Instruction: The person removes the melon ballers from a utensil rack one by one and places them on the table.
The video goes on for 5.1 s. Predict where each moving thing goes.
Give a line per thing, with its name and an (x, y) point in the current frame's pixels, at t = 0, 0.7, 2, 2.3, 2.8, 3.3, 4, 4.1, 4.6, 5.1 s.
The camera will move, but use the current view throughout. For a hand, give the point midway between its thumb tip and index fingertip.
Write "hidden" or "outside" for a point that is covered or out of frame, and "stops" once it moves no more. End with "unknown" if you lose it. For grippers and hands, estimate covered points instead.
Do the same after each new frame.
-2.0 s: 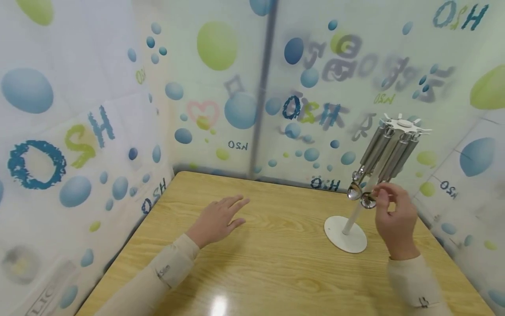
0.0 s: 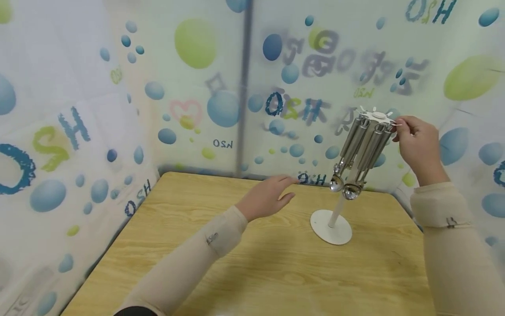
large steel melon baller: (350, 152) (350, 152) (348, 158) (344, 156) (342, 155) (340, 153) (322, 167) (320, 167) (307, 187) (297, 205)
left hand: (294, 189) (334, 154) (352, 142) (350, 142) (348, 139) (345, 138) (323, 147) (320, 149) (307, 168) (296, 185)

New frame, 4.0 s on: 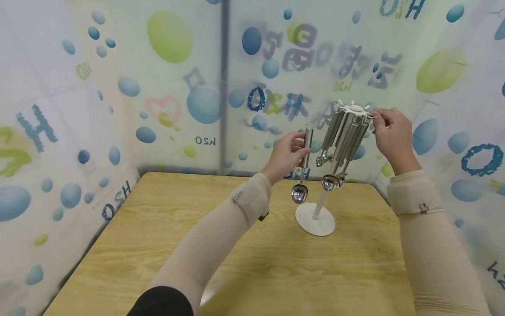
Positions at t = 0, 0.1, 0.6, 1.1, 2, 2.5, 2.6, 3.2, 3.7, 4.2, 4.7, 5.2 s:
large steel melon baller: (305, 162) (302, 162) (290, 183) (280, 202) (278, 217) (278, 219) (277, 220) (274, 220) (273, 221) (272, 237) stops
left hand: (305, 142) (302, 144) (290, 163) (280, 181) (277, 197) (278, 205) (277, 206) (275, 208) (275, 209) (275, 192) (305, 160) (332, 150)

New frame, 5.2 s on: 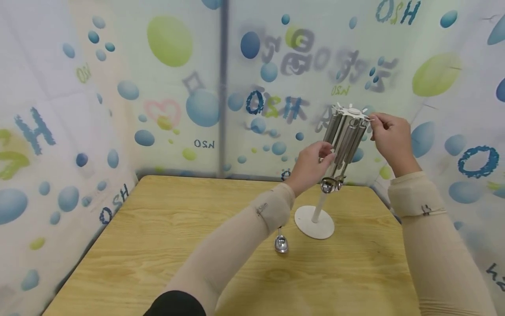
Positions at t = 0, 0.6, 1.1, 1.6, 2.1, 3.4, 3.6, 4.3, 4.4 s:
large steel melon baller: (339, 154) (339, 153) (340, 155) (341, 156) (331, 160) (271, 186) (267, 191) (261, 210) (260, 212)
left hand: (331, 152) (344, 138) (344, 138) (345, 139) (334, 143) (272, 167) (268, 172) (262, 190) (260, 192)

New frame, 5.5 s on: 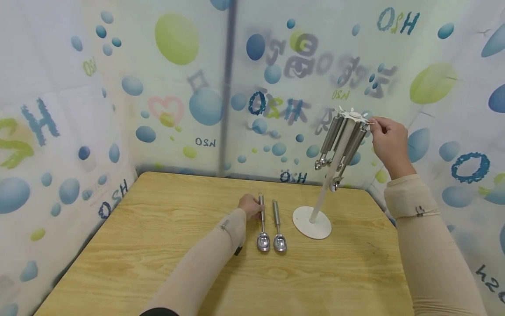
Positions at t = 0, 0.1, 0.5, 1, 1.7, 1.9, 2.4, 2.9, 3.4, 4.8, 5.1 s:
large steel melon baller: (263, 224) (264, 223) (265, 222) (265, 224) (283, 240) stops
left hand: (259, 207) (259, 208) (260, 210) (259, 211) (264, 201) (278, 196) (322, 170) (340, 149) (344, 145) (348, 145) (349, 144)

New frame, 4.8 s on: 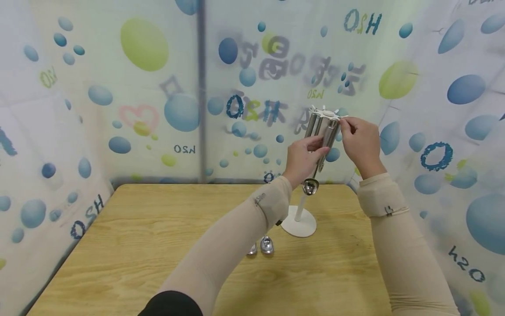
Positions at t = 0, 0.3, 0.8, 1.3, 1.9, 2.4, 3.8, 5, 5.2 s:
large steel melon baller: (321, 154) (321, 154) (321, 156) (308, 163) (288, 167) (274, 171) (225, 200) (217, 228) (217, 229)
left hand: (325, 142) (325, 142) (325, 144) (313, 149) (294, 153) (280, 155) (233, 181) (223, 204) (223, 207)

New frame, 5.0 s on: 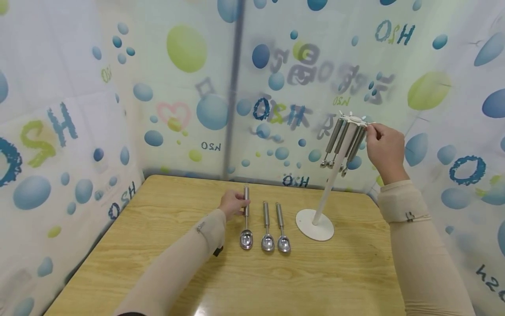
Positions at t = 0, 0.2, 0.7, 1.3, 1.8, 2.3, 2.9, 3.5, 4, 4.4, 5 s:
left hand: (245, 201) (244, 203) (245, 205) (243, 212) (243, 212) (243, 209) (273, 174) (316, 153) (328, 147) (336, 146) (339, 148)
right hand: (365, 126) (364, 126) (365, 126) (364, 126) (364, 126) (364, 124) (365, 124) (364, 123) (358, 121) stops

